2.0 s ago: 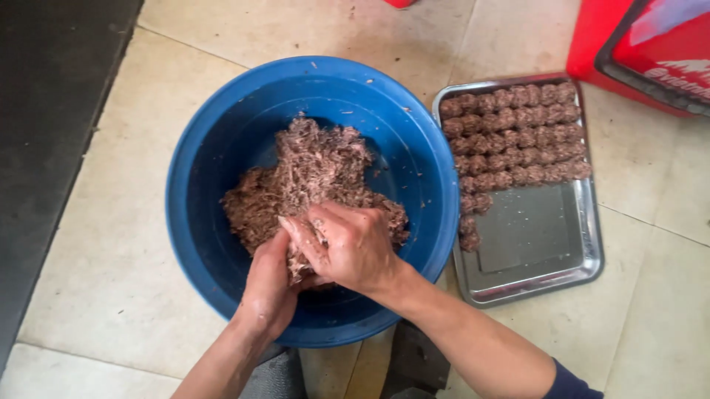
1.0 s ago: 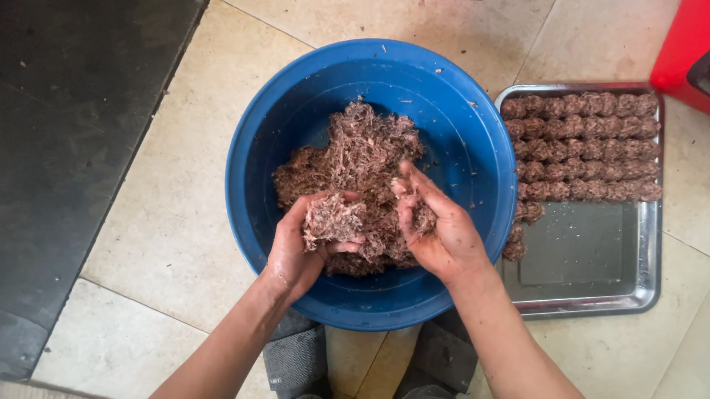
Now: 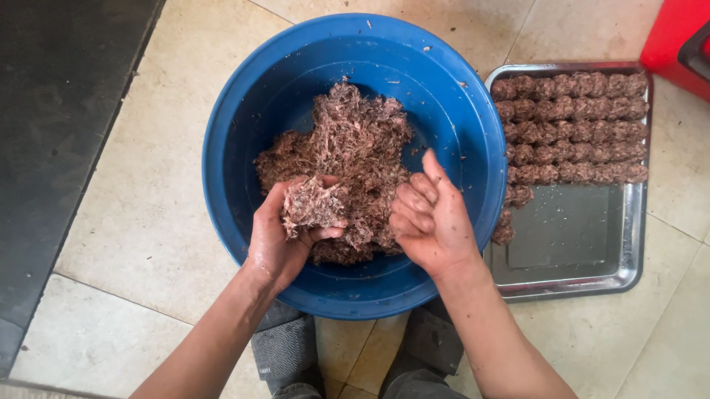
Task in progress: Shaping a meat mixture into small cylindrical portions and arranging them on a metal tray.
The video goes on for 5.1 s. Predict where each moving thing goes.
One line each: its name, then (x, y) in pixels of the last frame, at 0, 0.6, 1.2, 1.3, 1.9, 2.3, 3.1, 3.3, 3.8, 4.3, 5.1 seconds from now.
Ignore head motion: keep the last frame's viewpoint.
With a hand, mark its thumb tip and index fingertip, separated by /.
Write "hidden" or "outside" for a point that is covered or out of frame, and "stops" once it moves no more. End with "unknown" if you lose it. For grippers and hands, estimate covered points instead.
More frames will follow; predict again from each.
handful of shredded meat mixture: (313, 206) (313, 207) (313, 209) (312, 208) (313, 213) (326, 230) (329, 235) (328, 224) (321, 215) (311, 209) (310, 209)
small shaped meat portion: (425, 207) (426, 210) (492, 228) (530, 219) (504, 261) (502, 255) stops
small shaped meat portion: hidden hidden hidden hidden hidden hidden (365, 205) (413, 205) (418, 207) (418, 191) (401, 219)
left hand: (296, 181)/(322, 180) (296, 182)/(324, 180) (293, 180)/(323, 180) (291, 181)/(321, 179) (289, 179)/(322, 183) (319, 196)/(341, 198) (317, 193)/(347, 201) (313, 189)/(353, 191) (302, 180)/(347, 181) (290, 175)/(335, 177) (288, 179)/(337, 172)
right hand: (434, 151)/(438, 198) (429, 157)/(433, 199) (507, 169)/(512, 218) (580, 187)/(542, 188) (518, 261)/(519, 251) (524, 259)/(539, 239) (331, 186)/(343, 210) (438, 137)/(418, 200) (419, 151)/(423, 195) (431, 162)/(413, 172) (404, 162)/(410, 211)

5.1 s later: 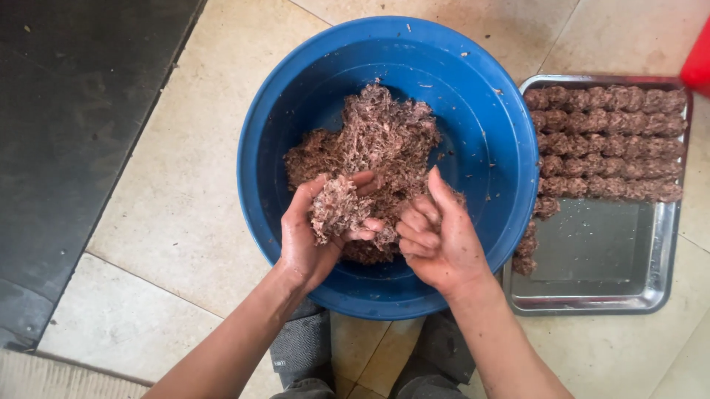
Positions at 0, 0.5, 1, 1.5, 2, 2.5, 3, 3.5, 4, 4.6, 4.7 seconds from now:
handful of shredded meat mixture: (338, 207) (342, 213) (334, 206) (334, 207) (334, 208) (348, 205) (378, 225) (375, 237) (360, 256) (355, 258) (341, 255)
small shaped meat portion: (430, 224) (396, 221) (414, 219) (434, 224) (449, 218) (599, 291) (530, 288) stops
left hand: (319, 175)/(367, 171) (325, 183)/(365, 162) (303, 177)/(358, 164) (306, 177)/(360, 165) (307, 177)/(362, 166) (322, 174)/(373, 169) (371, 200)/(391, 181) (351, 190)/(396, 232) (350, 200)/(376, 247) (352, 219)/(378, 232) (348, 214)/(372, 220)
right hand: (438, 166)/(440, 217) (353, 234)/(364, 196) (427, 190)/(397, 195) (439, 180)/(427, 214) (470, 179)/(441, 203) (622, 282)/(603, 267) (547, 298)/(553, 283) (471, 245)/(470, 224) (360, 213)/(377, 236) (357, 226)/(375, 235) (354, 243)/(369, 216)

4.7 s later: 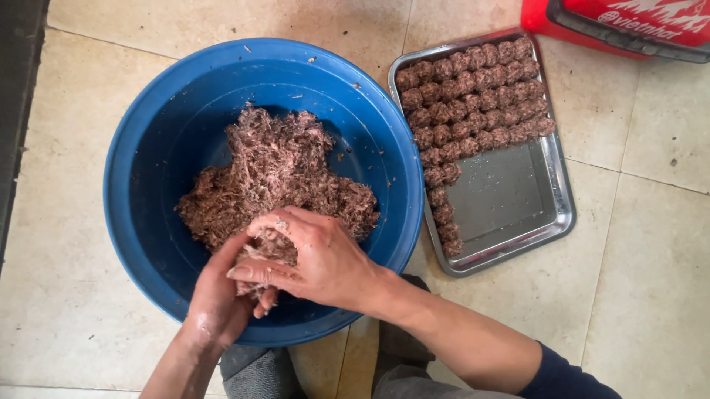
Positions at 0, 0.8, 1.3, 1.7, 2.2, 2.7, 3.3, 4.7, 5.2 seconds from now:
handful of shredded meat mixture: (255, 284) (256, 258) (251, 255) (245, 252) (239, 256) (239, 255) (240, 256) (233, 262) (231, 269)
small shaped meat portion: (274, 247) (292, 235) (329, 210) (333, 216) (315, 200) (335, 223) (316, 230) (477, 256) (461, 257)
left hand: (248, 241)/(276, 238) (230, 226)/(264, 229) (223, 226)/(266, 224) (212, 223)/(265, 218) (212, 228)/(267, 220) (213, 228)/(265, 219) (212, 229)/(261, 221) (203, 234)/(256, 226) (170, 231)/(257, 244)
right hand: (244, 272)/(254, 239) (253, 256)/(249, 223) (337, 186)/(312, 192) (321, 197)/(308, 171) (326, 183)/(301, 168) (333, 175)/(344, 220) (325, 191)/(305, 217) (466, 268)/(467, 242) (464, 270)/(464, 250)

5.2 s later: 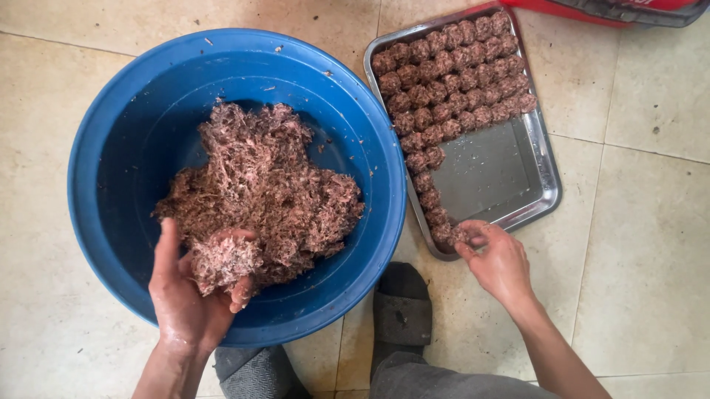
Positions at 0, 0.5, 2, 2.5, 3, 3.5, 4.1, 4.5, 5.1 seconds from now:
handful of shredded meat mixture: (226, 260) (251, 245) (225, 249) (227, 246) (230, 247) (225, 251) stops
small shaped meat portion: hidden hidden (258, 216) (284, 218) (301, 192) (297, 197) (386, 196) (478, 192) (434, 183)
left hand: (162, 225)/(251, 234) (221, 211)/(197, 160) (204, 222)/(237, 211) (207, 219)/(238, 209) (214, 219)/(245, 209) (207, 222)/(238, 213) (205, 224)/(236, 215) (202, 224)/(243, 220) (198, 222)/(244, 223)
right hand: (462, 249)/(462, 229) (226, 255)/(227, 218) (308, 149)/(280, 188) (291, 172)/(288, 186) (329, 161)/(306, 157) (337, 149)/(301, 158) (404, 136)/(416, 187) (498, 162)/(489, 180) (448, 192)/(448, 171)

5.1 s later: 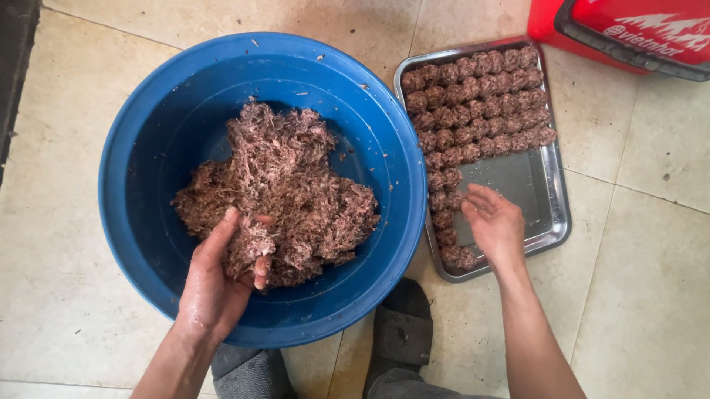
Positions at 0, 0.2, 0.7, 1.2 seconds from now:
handful of shredded meat mixture: (250, 245) (251, 240) (306, 222) (314, 225)
small shaped meat portion: (457, 199) (443, 196) stops
left hand: (227, 214)/(269, 220) (222, 213)/(264, 218) (228, 212)/(302, 197) (289, 213)/(321, 237)
right hand: (466, 210)/(468, 189) (466, 207)/(470, 188) (285, 243)/(279, 193) (276, 207)/(289, 235)

